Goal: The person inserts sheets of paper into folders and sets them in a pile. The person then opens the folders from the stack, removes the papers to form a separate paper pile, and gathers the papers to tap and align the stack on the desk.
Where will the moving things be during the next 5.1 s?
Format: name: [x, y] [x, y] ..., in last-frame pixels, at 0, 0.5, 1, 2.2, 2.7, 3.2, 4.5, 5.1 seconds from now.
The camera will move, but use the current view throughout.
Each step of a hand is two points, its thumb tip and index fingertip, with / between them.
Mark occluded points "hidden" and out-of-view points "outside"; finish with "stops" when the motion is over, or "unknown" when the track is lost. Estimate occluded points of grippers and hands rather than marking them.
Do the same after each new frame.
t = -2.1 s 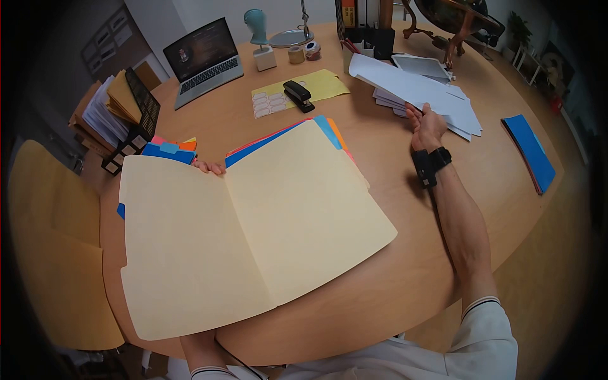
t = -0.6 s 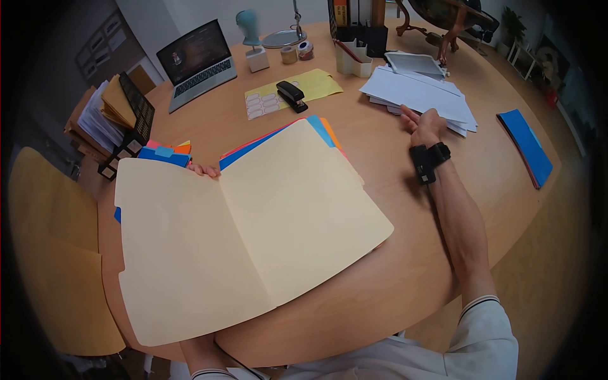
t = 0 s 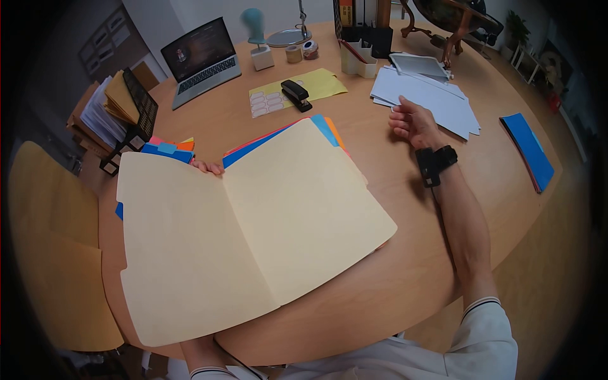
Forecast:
manila folder: [261, 228] [305, 207] [298, 206] [265, 145] [214, 137] [141, 171] [152, 184] [152, 184]
blue folder: [246, 150] [246, 150] [246, 150] [246, 150] [246, 150] [246, 150] [246, 150] [315, 201]
left hand: [212, 132]/[214, 136] [230, 163]/[223, 166] [214, 161]/[209, 167] [218, 164]/[223, 160] [184, 161]/[191, 154] [128, 197]/[131, 198] [219, 161]/[217, 149] [257, 175]/[239, 150]
right hand: [401, 100]/[397, 110] [336, 146]/[349, 155] [336, 140]/[356, 154] [341, 150]/[342, 157] [345, 141]/[335, 137] [343, 140]/[336, 138] [343, 148]/[334, 135] [328, 149]/[327, 131]

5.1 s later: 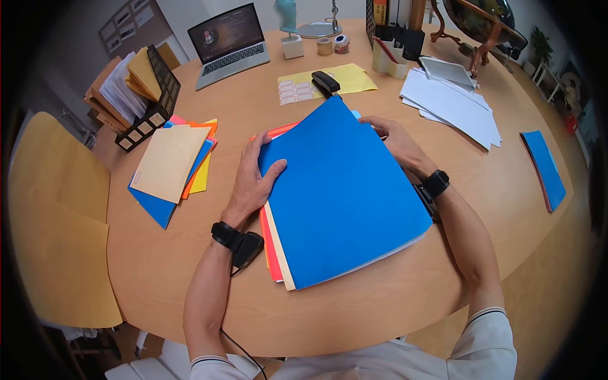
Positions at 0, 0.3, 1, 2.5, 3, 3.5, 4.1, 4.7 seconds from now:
blue folder: [337, 195] [338, 194] [341, 199] [248, 241] [242, 242] [236, 244] [274, 234] [275, 229]
white paper sheets: hidden hidden hidden [340, 206] [329, 215] [322, 221] [352, 136] [430, 92]
left hand: [284, 161]/[267, 135] [285, 162]/[270, 133] [269, 141]/[267, 127] [242, 150]/[237, 164] [233, 141]/[231, 156] [224, 142]/[225, 156] [223, 136]/[225, 149] [229, 130]/[231, 143]
right hand: [358, 143]/[357, 125] [353, 143]/[352, 125] [355, 151]/[352, 128] [351, 155]/[356, 124] [353, 143]/[367, 153] [346, 174]/[362, 163] [395, 108]/[397, 120] [450, 108]/[443, 108]

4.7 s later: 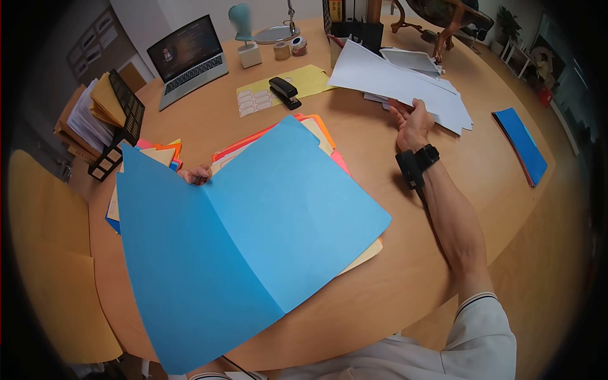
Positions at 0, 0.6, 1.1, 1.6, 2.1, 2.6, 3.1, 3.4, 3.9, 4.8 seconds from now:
blue folder: [247, 244] [246, 244] [248, 245] [283, 211] [290, 212] [294, 217] [277, 184] [272, 157] [213, 150] [202, 130]
white paper sheets: [391, 84] [412, 90] [415, 91] [410, 96] stops
left hand: [189, 151]/[194, 163] [189, 145]/[195, 157] [190, 141]/[196, 153] [187, 190]/[195, 199] [206, 161]/[202, 170] [205, 161]/[204, 176] [176, 165]/[185, 172] [177, 163]/[192, 171] [186, 161]/[198, 166] [200, 158]/[203, 152]
right hand: [414, 98]/[407, 99] [438, 105]/[430, 100] [437, 99]/[429, 102] [333, 136]/[345, 149] [326, 134]/[338, 145] [324, 144]/[328, 147] [332, 170]/[334, 168] [331, 138]/[326, 142] [335, 117]/[325, 133] [327, 128]/[323, 136]

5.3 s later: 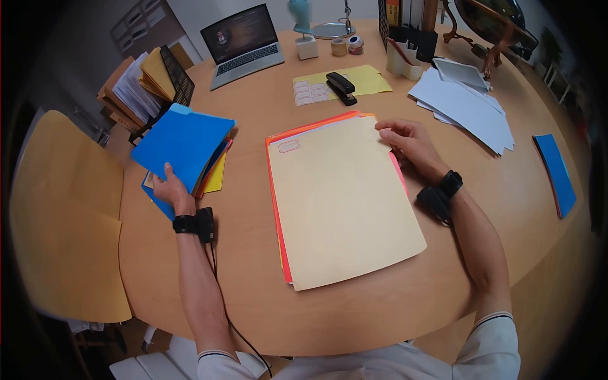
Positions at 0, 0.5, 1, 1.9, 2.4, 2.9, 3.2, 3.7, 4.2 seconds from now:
blue folder: [184, 145] [212, 131] stops
manila folder: [342, 201] [342, 201] [351, 204] [351, 204] [349, 208] [261, 238] [255, 238] stops
left hand: [167, 163]/[166, 162] [182, 158]/[166, 152] [308, 174]/[295, 146] [288, 154]/[277, 132] [274, 150]/[274, 139] [277, 77]/[284, 83] [270, 97]/[276, 102] [238, 162]/[247, 164] [232, 160]/[243, 163]
right hand: [383, 133]/[377, 131] [385, 141]/[378, 129] [378, 147]/[379, 133] [361, 155]/[369, 129] [360, 159]/[366, 130] [362, 163]/[365, 130] [367, 155]/[369, 133] [372, 151]/[370, 140] [382, 150]/[369, 142]

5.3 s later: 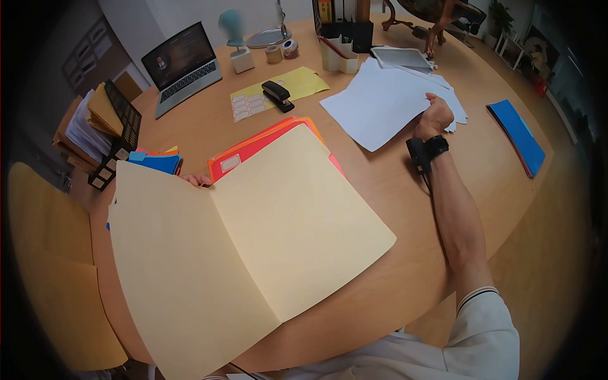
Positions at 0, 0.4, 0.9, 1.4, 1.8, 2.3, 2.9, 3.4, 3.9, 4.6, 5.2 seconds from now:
manila folder: [252, 252] [251, 252] [251, 252] [290, 223] [296, 221] [295, 221] [259, 195] [266, 183] [228, 167] [142, 171] [142, 193]
white paper sheets: [382, 106] [411, 92] [404, 89] [398, 91] stops
left hand: [180, 179]/[193, 179] [186, 173]/[198, 176] [189, 167]/[199, 171] [183, 168]/[201, 181] [201, 168]/[202, 181] [213, 169]/[210, 183] [183, 170]/[191, 172] [214, 183]/[216, 169] [199, 176]/[199, 166] [126, 201]/[128, 198] [122, 217]/[110, 218]
right hand: [435, 99]/[426, 94] [451, 108]/[448, 98] [437, 102]/[433, 97] [411, 89]/[408, 85] [377, 94]/[374, 107] [371, 100]/[373, 114] [368, 100]/[370, 113] [345, 116]/[354, 131] [340, 124]/[348, 135] [340, 125]/[347, 135] [335, 129]/[342, 136]

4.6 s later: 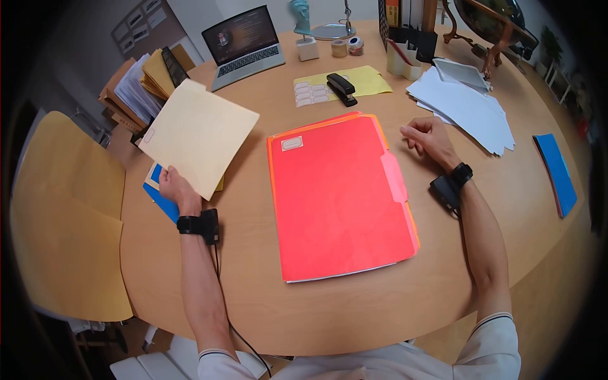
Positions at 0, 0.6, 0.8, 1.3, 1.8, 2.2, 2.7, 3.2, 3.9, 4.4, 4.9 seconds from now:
manila folder: [199, 136] [193, 158] stops
red folder: [340, 199] [340, 199] [340, 199] [351, 196] [348, 192] [343, 200] [346, 202] [348, 192] [258, 236] [261, 238] [267, 241]
left hand: [172, 164]/[174, 161] [163, 179]/[150, 178] [185, 150]/[176, 147] [305, 174]/[293, 145] [286, 159]/[276, 135] [285, 154]/[281, 136] [261, 143]/[273, 135] [253, 143]/[265, 149] [227, 161]/[239, 161] [239, 156]/[250, 159] [240, 164]/[249, 167]
right hand: [402, 128]/[406, 139] [397, 132]/[401, 139] [388, 143]/[386, 132] [380, 153]/[379, 126] [363, 149]/[373, 113] [363, 157]/[365, 128] [366, 165]/[364, 144] [364, 172]/[359, 143] [354, 172]/[357, 134] [355, 175]/[367, 155] [357, 176]/[375, 167]

